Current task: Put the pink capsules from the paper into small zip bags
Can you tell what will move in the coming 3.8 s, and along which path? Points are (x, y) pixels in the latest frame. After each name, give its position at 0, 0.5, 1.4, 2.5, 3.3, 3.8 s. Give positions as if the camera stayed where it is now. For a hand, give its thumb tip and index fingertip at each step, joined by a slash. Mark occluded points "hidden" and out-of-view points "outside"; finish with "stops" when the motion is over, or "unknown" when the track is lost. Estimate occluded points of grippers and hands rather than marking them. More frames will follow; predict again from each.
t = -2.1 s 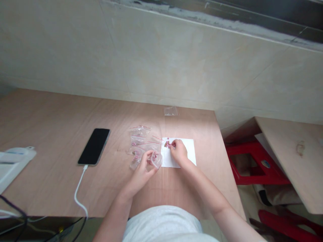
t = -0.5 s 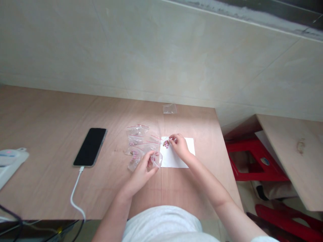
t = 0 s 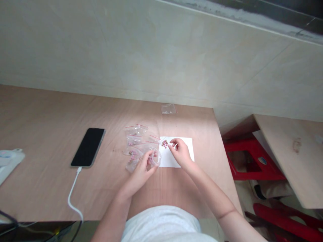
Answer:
right hand: (170, 146)/(170, 144) (168, 149)/(167, 148) (162, 159)/(162, 159) (164, 155)/(164, 154) (169, 143)/(168, 143) (174, 144)/(172, 144)

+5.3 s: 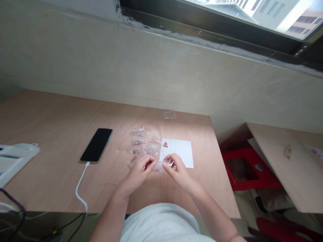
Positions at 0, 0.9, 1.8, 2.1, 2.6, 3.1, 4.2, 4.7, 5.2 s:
small clear zip bag: (159, 166) (159, 173) (153, 183) (150, 179) (147, 158) (149, 145) stops
small clear zip bag: (169, 115) (169, 115) (169, 115) (169, 115) (169, 115) (169, 115) (180, 137) (154, 171) (154, 175)
left hand: (156, 162)/(157, 167) (154, 166)/(155, 170) (152, 173)/(153, 178) (142, 172)/(144, 174) (138, 175)/(145, 164) (143, 164)/(148, 153) (146, 161)/(149, 160) (155, 174)/(159, 171) (158, 176)/(153, 179)
right hand: (165, 164)/(165, 163) (165, 166)/(167, 166) (153, 172)/(154, 173) (155, 170)/(159, 172) (148, 148)/(150, 150) (175, 134)/(173, 133) (176, 142)/(175, 143) (153, 181)/(155, 178) (153, 178)/(151, 186)

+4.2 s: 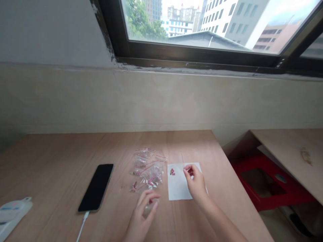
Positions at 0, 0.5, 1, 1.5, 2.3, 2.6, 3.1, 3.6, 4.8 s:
small clear zip bag: (189, 162) (169, 217) (170, 223) (167, 228) (172, 217) (176, 208) (163, 197) (161, 193) (163, 193)
left hand: (157, 203)/(160, 200) (170, 223)/(174, 215) (174, 224)/(168, 227) (171, 217)/(166, 225) (175, 224)/(170, 235) (179, 230)/(175, 199) (167, 204)/(163, 189) (164, 201)/(162, 187) (167, 200)/(163, 187)
right hand: (186, 171)/(185, 171) (169, 232)/(171, 227) (169, 229)/(168, 239) (167, 231)/outside (175, 212)/(171, 213) (175, 206)/(174, 210) (179, 177)/(178, 176) stops

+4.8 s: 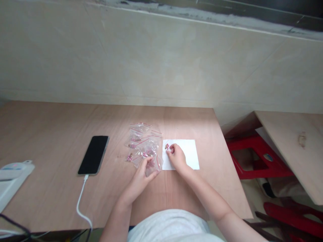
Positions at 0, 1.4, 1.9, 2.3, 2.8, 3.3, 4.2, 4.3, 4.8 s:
right hand: (169, 151)/(169, 150) (170, 147)/(167, 147) (169, 148)/(169, 147) (170, 154)/(169, 154) (171, 153)/(169, 149) (171, 148)/(170, 149) (169, 150)/(168, 148) (169, 149)/(167, 149) (164, 163)/(162, 161)

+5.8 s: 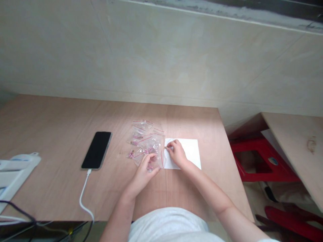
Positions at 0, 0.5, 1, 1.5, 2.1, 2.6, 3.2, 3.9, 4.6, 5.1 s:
small clear zip bag: (157, 161) (159, 162) (162, 166) (165, 171) (167, 172) (167, 172) (167, 178) (164, 182) (162, 186) (163, 187)
pink capsules: (166, 147) (165, 161) hidden hidden hidden hidden hidden hidden hidden hidden
left hand: (159, 167)/(157, 157) (161, 168)/(160, 158) (164, 172)/(161, 160) (160, 174)/(159, 165) (158, 174)/(159, 176) (158, 175)/(159, 177) (162, 183)/(162, 183) (160, 175)/(161, 180) (164, 178)/(161, 186) (163, 178)/(161, 186)
right hand: (169, 148)/(168, 148) (167, 163)/(165, 162) (172, 168)/(171, 168) (176, 169)/(174, 169) (177, 168)/(177, 164) (177, 169)/(177, 163) (177, 171)/(175, 162) (168, 177)/(167, 176) (165, 177)/(166, 177) (170, 175)/(170, 176)

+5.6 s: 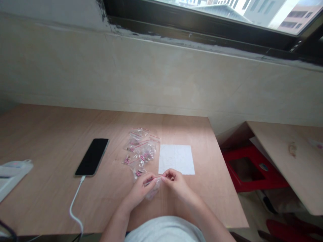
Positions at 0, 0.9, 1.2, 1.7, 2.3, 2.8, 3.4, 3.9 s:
small clear zip bag: (154, 188) (159, 179) (158, 183) (161, 186) (148, 175) (143, 156) stops
left hand: (158, 179)/(157, 186) (153, 177)/(154, 179) (156, 179)/(155, 183) (161, 181)/(162, 185) (148, 178)/(147, 178) (144, 156)/(136, 153) (130, 182)/(129, 180) (133, 181)/(133, 181)
right hand: (162, 178)/(164, 179) (166, 174)/(168, 175) (161, 179)/(161, 178) (164, 178)/(167, 181) (157, 168)/(160, 168) (174, 167)/(175, 168) (199, 167)/(198, 167) (199, 167)/(198, 167)

